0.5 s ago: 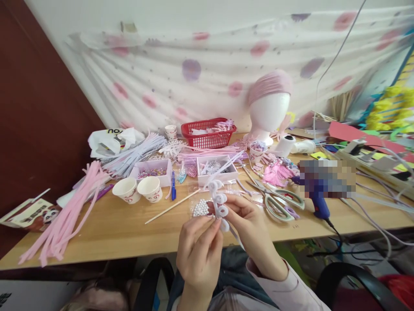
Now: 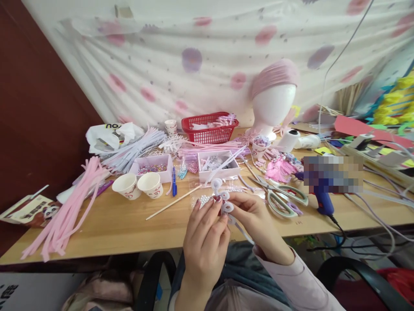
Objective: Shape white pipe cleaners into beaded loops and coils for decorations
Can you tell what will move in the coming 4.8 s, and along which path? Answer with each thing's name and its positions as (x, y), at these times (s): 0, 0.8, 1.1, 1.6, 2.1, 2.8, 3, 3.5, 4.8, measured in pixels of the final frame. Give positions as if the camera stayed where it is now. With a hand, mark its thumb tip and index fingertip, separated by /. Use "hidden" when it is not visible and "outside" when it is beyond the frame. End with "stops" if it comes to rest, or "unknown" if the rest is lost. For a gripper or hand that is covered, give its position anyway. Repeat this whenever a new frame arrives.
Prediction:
white looped pipe cleaner: (224, 202) (226, 207) (225, 213) (227, 218) (231, 217) (201, 185) (180, 194) (172, 194) (172, 194)
white looped pipe cleaner: hidden hidden hidden hidden hidden (224, 188) (225, 182) (216, 192) (194, 207)
left hand: (221, 221)/(230, 219) (220, 222)/(222, 212) (217, 213)/(214, 197) (220, 221)/(220, 212) (218, 220)/(220, 215) (186, 193)/(184, 192) (181, 196)/(182, 192) (214, 196)/(214, 196) (203, 192)/(210, 223)
right hand: (220, 207)/(216, 203) (228, 198)/(225, 217) (226, 205)/(225, 224) (223, 217)/(223, 227) (232, 202)/(227, 222) (232, 191)/(226, 192) (233, 191)/(228, 190) (228, 201)/(222, 196) (224, 211)/(217, 216)

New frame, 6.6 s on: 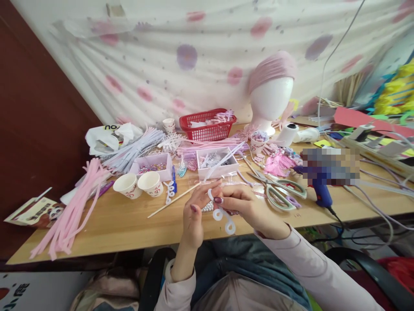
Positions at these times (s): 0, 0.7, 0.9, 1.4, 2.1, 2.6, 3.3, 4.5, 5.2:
white looped pipe cleaner: (220, 214) (239, 219) (244, 221) (227, 207) (226, 203) (221, 193) (229, 206) (214, 209) (217, 195)
right hand: (214, 200)/(222, 212) (228, 206)/(229, 212) (230, 209)/(231, 214) (231, 203)/(230, 214) (231, 199)/(231, 210) (229, 193)/(219, 192) (235, 205)/(230, 211) (223, 206)/(226, 212) (227, 200)/(226, 202)

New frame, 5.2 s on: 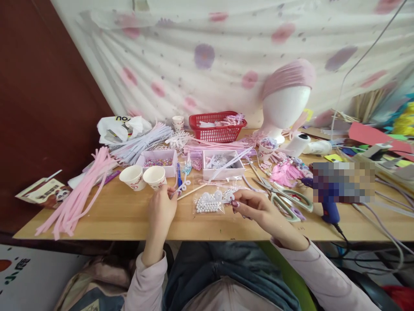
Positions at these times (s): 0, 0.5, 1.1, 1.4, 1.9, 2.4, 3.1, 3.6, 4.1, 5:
white looped pipe cleaner: (181, 188) (180, 192) (222, 196) (226, 197) (192, 183) (178, 181) stops
white looped pipe cleaner: (221, 198) (225, 188) (227, 203) (230, 203) (219, 185) (208, 198) (202, 196) (197, 211) (216, 230) (224, 230)
left hand: (174, 193)/(176, 191) (195, 192)/(191, 194) (210, 205)/(220, 195) (213, 207)/(227, 200) (186, 194)/(194, 182) (221, 195)/(224, 195) (213, 197)/(214, 207) (219, 197)/(218, 212) unknown
right hand: (232, 204)/(230, 206) (236, 201)/(237, 205) (232, 207)/(225, 204) (236, 209)/(228, 208) (234, 198)/(230, 200) (227, 204)/(220, 202) (233, 203)/(232, 212) (229, 205)/(226, 215) (225, 207)/(220, 215) (226, 211)/(223, 220)

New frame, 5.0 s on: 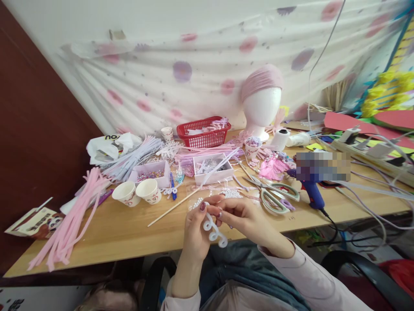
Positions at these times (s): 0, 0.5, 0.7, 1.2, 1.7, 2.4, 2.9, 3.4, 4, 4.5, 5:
white looped pipe cleaner: (214, 231) (218, 224) (222, 224) (234, 229) (241, 232) (248, 232) (222, 207) (220, 200) (223, 201) (219, 204) (214, 212)
left hand: (205, 202)/(216, 212) (210, 206)/(217, 200) (208, 206)/(218, 204) (213, 212)/(224, 210) (218, 217)/(221, 229) (222, 212)/(221, 222) (224, 205)/(217, 212) (218, 199)/(222, 193) (221, 204)/(223, 213) (220, 204)/(221, 209) (222, 208)/(221, 218)
right hand: (213, 212)/(214, 222) (212, 213)/(218, 223) (218, 211)/(222, 218) (226, 214)/(227, 216) (227, 217)/(230, 221) (231, 213)/(232, 215) (225, 209)/(225, 218) (225, 196)/(220, 203) (230, 195)/(234, 213) (226, 210)/(226, 215) (224, 216)/(224, 224)

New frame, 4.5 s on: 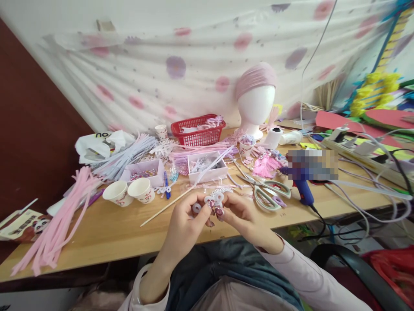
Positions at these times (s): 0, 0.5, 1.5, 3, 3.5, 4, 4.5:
white looped pipe cleaner: (163, 190) (163, 190) (163, 190) (188, 209) (216, 201) (219, 200) (218, 205)
white looped pipe cleaner: (211, 202) (207, 211) (167, 203) (184, 212) (214, 204) (217, 203) (216, 209)
left hand: (213, 202)/(214, 208) (215, 207)/(214, 216) (164, 208)/(162, 209) (193, 206)/(197, 211) (220, 209)/(217, 193) (225, 204)/(224, 196) (211, 200)/(226, 210)
right hand: (218, 209)/(219, 214) (217, 215)/(217, 222) (185, 186)/(179, 188) (199, 208)/(192, 210) (224, 196)/(225, 199) (228, 190)/(230, 193) (228, 192)/(227, 200)

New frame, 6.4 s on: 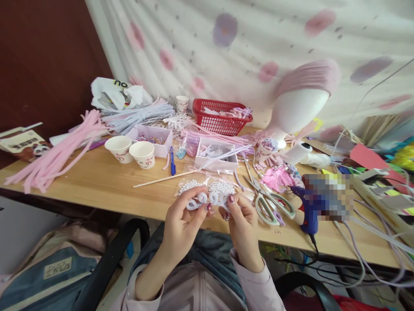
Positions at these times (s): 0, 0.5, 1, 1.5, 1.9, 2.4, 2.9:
white looped pipe cleaner: (207, 200) (205, 199) (198, 204) (200, 204) (201, 205) (201, 205) (204, 208)
left hand: (207, 204)/(206, 190) (201, 197)/(201, 190) (198, 201)/(195, 192) (197, 206)/(195, 193) (199, 205)/(202, 190) (204, 203)/(205, 196) (207, 206)/(208, 201)
right hand: (230, 197)/(228, 215) (219, 206)/(220, 203) (221, 211)/(215, 209) (223, 213)/(215, 211) (221, 213)/(212, 211) (223, 212)/(217, 211) (222, 206)/(216, 214)

